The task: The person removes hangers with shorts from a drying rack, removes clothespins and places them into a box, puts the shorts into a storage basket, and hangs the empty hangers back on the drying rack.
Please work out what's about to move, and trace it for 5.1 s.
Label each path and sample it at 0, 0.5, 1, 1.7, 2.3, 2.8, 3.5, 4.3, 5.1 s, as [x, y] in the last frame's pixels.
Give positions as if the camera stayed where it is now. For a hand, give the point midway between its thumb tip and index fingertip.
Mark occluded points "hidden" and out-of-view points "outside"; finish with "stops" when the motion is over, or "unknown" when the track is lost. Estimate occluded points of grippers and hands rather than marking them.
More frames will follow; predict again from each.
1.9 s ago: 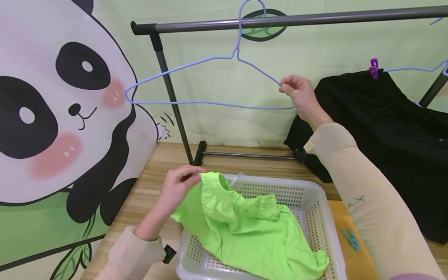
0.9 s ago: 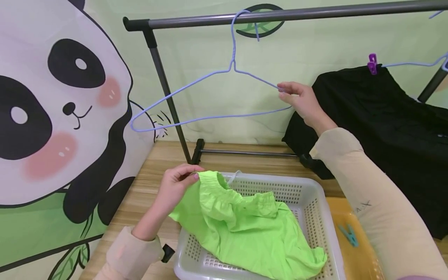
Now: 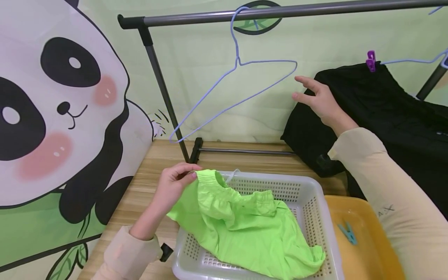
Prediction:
neon green shorts: [245, 226] [245, 226] [245, 225] [244, 224] [245, 225] [244, 224] [246, 223] [252, 226] [266, 245]
left hand: [199, 169] [199, 169] [198, 168] [197, 168] [197, 168] [196, 168] [194, 167] [196, 176] [201, 209]
right hand: [287, 90] [287, 97] [267, 135] [251, 178] [250, 193] [252, 193] [262, 192] [283, 196] [325, 219]

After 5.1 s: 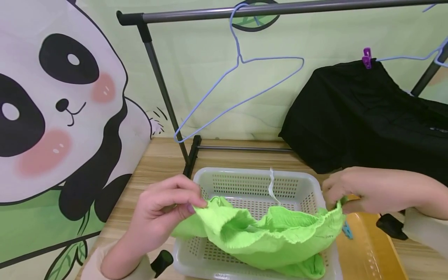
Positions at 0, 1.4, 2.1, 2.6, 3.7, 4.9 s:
neon green shorts: [265, 237] [274, 211] [259, 217] [256, 221] stops
left hand: [201, 203] [250, 142] [212, 164] [207, 179] [206, 181] [204, 177]
right hand: [322, 213] [325, 172] [302, 192] [292, 193] [289, 189] [303, 168]

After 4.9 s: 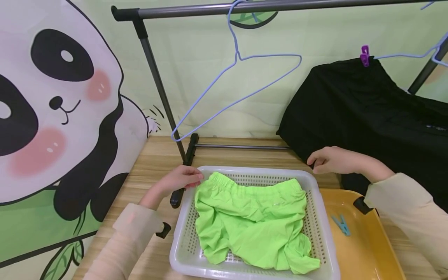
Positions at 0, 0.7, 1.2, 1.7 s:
right hand: [301, 166] [329, 124] [369, 92] [404, 78]

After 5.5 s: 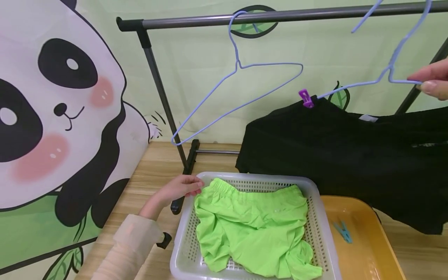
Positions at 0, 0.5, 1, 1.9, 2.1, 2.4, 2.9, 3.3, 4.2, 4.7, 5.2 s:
blue wire hanger: hidden hidden [318, 118] [279, 149] [274, 155] [270, 162] [266, 176] [263, 179] [254, 178] [252, 176] [251, 175]
black shorts: hidden hidden [293, 180] [276, 199] [273, 206] [269, 213] [265, 222] [266, 223] [262, 221] stops
purple clothespin: hidden hidden [238, 159] [226, 173] [225, 180] [225, 186] [225, 201] [223, 203] [217, 200] stops
yellow clothespin: hidden hidden hidden [370, 151] [362, 156] [349, 163] [339, 171] [330, 192] [321, 182] [319, 179] [317, 179]
left hand: [202, 182] [197, 170] [185, 158] [210, 180] [216, 185] [220, 191] [215, 209] [212, 210] [209, 209] stops

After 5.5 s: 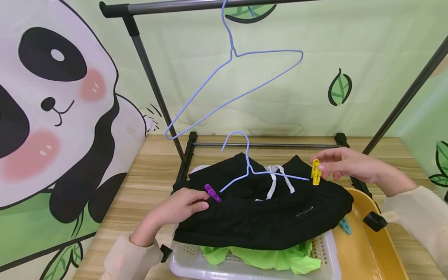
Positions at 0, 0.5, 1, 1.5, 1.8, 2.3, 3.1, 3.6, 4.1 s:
blue wire hanger: [249, 170] [249, 170] [248, 170] [248, 172] [247, 171] [246, 171] [240, 166] [235, 163] [231, 162]
purple clothespin: [212, 193] [212, 192] [212, 193] [212, 195] [211, 195] [210, 195] [205, 190] [201, 189] [198, 188]
yellow clothespin: [316, 172] [316, 172] [317, 172] [320, 171] [320, 165] [329, 164] [340, 174] [345, 184] [349, 204]
left hand: [205, 202] [205, 202] [205, 202] [204, 204] [203, 204] [203, 203] [199, 200] [196, 199] [193, 198]
right hand: [305, 163] [307, 164] [307, 164] [310, 161] [312, 156] [319, 153] [327, 163] [330, 172] [330, 191]

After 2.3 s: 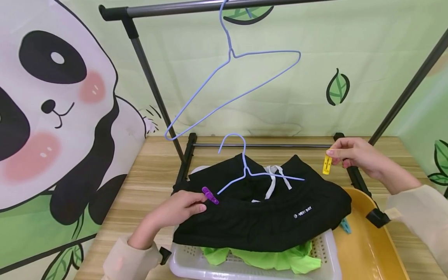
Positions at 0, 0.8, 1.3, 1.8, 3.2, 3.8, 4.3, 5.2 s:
blue wire hanger: [246, 171] [239, 166] [235, 164] stops
black shorts: [260, 212] [257, 208] [257, 206] stops
purple clothespin: [210, 195] [204, 191] [200, 190] stops
yellow clothespin: [328, 163] [339, 174] [344, 184] [348, 203] [352, 247] [347, 255] stops
left hand: [202, 204] [198, 200] [196, 199] stops
right hand: [317, 152] [326, 162] [329, 171] [329, 191] [333, 227] [328, 235] [324, 236] [337, 228]

